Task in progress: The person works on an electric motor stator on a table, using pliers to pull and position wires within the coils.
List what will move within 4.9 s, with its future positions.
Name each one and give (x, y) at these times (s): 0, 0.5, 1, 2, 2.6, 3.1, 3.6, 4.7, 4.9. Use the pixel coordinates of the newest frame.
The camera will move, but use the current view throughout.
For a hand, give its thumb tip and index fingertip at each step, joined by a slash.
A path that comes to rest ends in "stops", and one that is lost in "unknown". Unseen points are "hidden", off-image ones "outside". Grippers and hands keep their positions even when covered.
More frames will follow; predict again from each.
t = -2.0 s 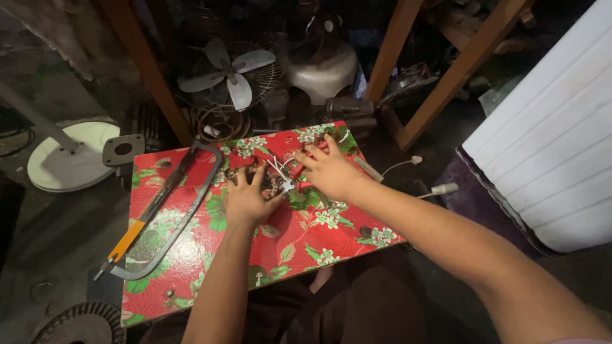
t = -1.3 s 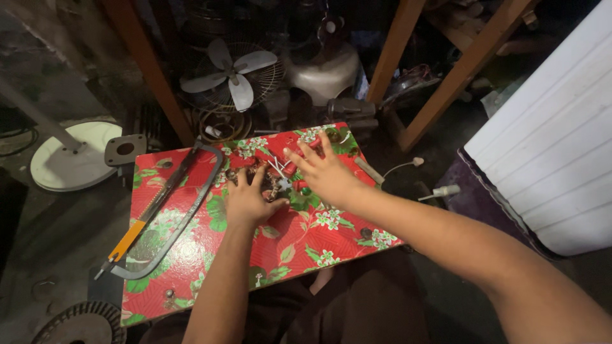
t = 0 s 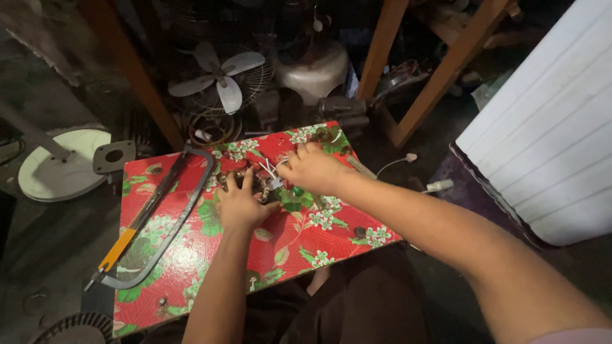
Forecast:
red-handled pliers: (286, 178) (290, 179) (312, 174) (322, 178) stops
left hand: (280, 208)/(252, 168) (280, 208)/(252, 170) (281, 209)/(253, 170) (268, 189)/(251, 170) (266, 188)/(253, 171) (265, 187)/(252, 170) (268, 190)/(252, 170) (275, 202)/(251, 170) (276, 201)/(250, 171)
right hand: (295, 176)/(290, 167) (304, 170)/(303, 161) (316, 182)/(319, 153) (323, 188)/(334, 167) stops

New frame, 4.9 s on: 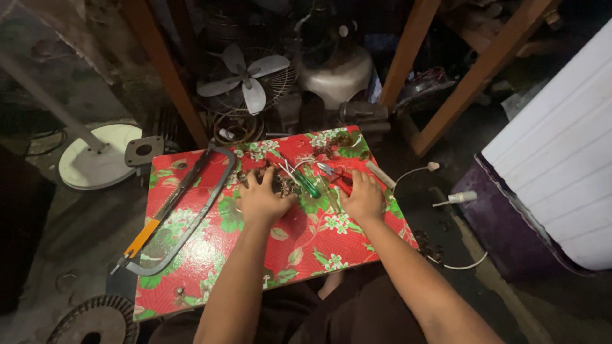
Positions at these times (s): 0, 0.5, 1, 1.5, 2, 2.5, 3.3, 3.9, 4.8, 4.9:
red-handled pliers: (340, 180) (340, 181) (333, 186) (316, 178) (310, 178) (308, 185) (306, 182) stops
right hand: (341, 190)/(354, 170) (340, 192)/(354, 173) (343, 200)/(338, 184) (335, 185)/(325, 173) (325, 183)/(322, 171) (327, 193)/(321, 176) (332, 193)/(328, 179) (325, 188)/(328, 179) (321, 175)/(313, 155) (324, 180)/(320, 169)

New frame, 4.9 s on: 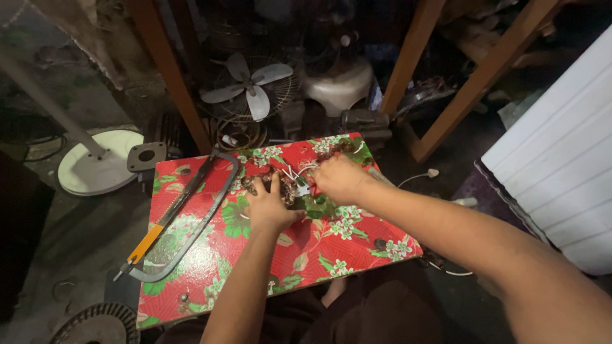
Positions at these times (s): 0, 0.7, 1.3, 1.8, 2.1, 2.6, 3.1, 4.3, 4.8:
red-handled pliers: (313, 186) (344, 181) stops
left hand: (303, 217)/(275, 172) (298, 194)/(276, 173) (286, 196)/(276, 170) (286, 197)/(277, 171) (284, 198)/(275, 172) (288, 193)/(275, 174) (294, 194)/(277, 172) (289, 191)/(275, 175) (304, 213)/(274, 171)
right hand: (330, 189)/(325, 177) (344, 192)/(352, 171) (344, 195)/(355, 173) (344, 197)/(354, 173) (345, 197)/(354, 173) (345, 199)/(354, 174) (345, 199)/(355, 176) (344, 198)/(354, 176) (348, 199)/(355, 187)

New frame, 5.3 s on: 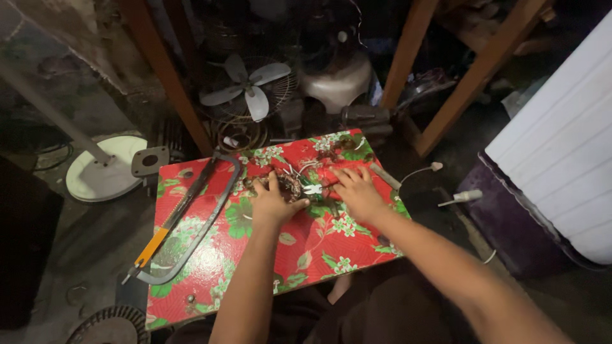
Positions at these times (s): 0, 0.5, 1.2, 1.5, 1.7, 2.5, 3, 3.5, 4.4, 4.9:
red-handled pliers: (328, 185) (325, 184) (308, 185) (305, 187) (309, 189) (361, 178) stops
thin metal rod: (333, 207) (333, 207) hidden hidden hidden (326, 190) (305, 193) stops
right hand: (347, 201)/(336, 187) (350, 196)/(339, 182) (320, 193)/(324, 175) (321, 187)/(325, 177) (327, 200)/(329, 195) (323, 192)/(332, 194) (312, 194)/(318, 198) (312, 195)/(319, 202) (310, 200)/(314, 202) (306, 192)/(313, 199)

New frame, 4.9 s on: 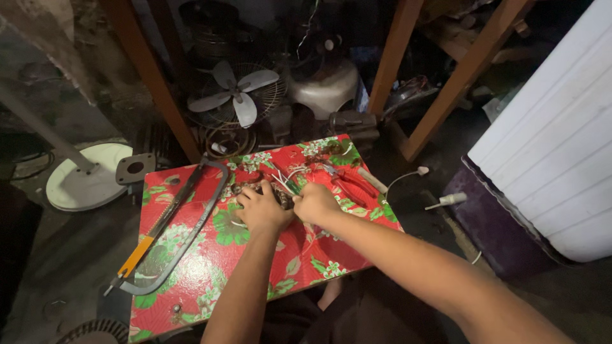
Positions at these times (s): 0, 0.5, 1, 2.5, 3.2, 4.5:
red-handled pliers: (350, 183) (350, 183) (350, 183) (350, 183) (340, 179) (301, 181)
thin metal rod: (292, 198) (289, 196) hidden (290, 200) (325, 206) (325, 206)
left hand: (297, 202)/(262, 182) (295, 204)/(261, 181) (292, 211)/(264, 180) (292, 205)/(261, 185) (292, 221)/(269, 179) (290, 222)/(275, 179)
right hand: (295, 199)/(302, 206) (297, 205)/(301, 202) (300, 211)/(305, 205) (292, 201)/(297, 205) (347, 202)/(350, 184) (319, 183)/(319, 172)

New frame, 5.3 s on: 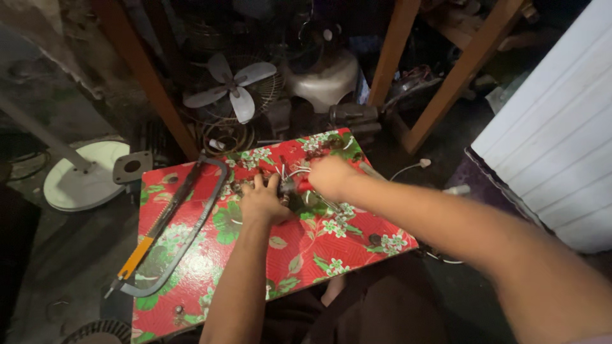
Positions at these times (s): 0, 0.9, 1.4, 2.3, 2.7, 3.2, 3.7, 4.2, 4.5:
red-handled pliers: (301, 181) (307, 175) (305, 177) (300, 177) (315, 188) (283, 181) (302, 175) (306, 158) (317, 163)
left hand: (292, 218)/(275, 176) (287, 219)/(280, 176) (291, 215)/(280, 175) (292, 216)/(280, 175) (297, 216)/(282, 173) (295, 217)/(278, 176) (281, 228)/(286, 178) (292, 221)/(288, 179) (291, 222)/(281, 173)
right hand: (325, 185)/(325, 184) (331, 181)/(330, 170) (327, 183)/(331, 172) (321, 180)/(316, 161) (338, 191)/(336, 182) (283, 188)/(278, 178) (298, 178)/(296, 176) (301, 164)/(303, 151) (313, 163)/(319, 156)

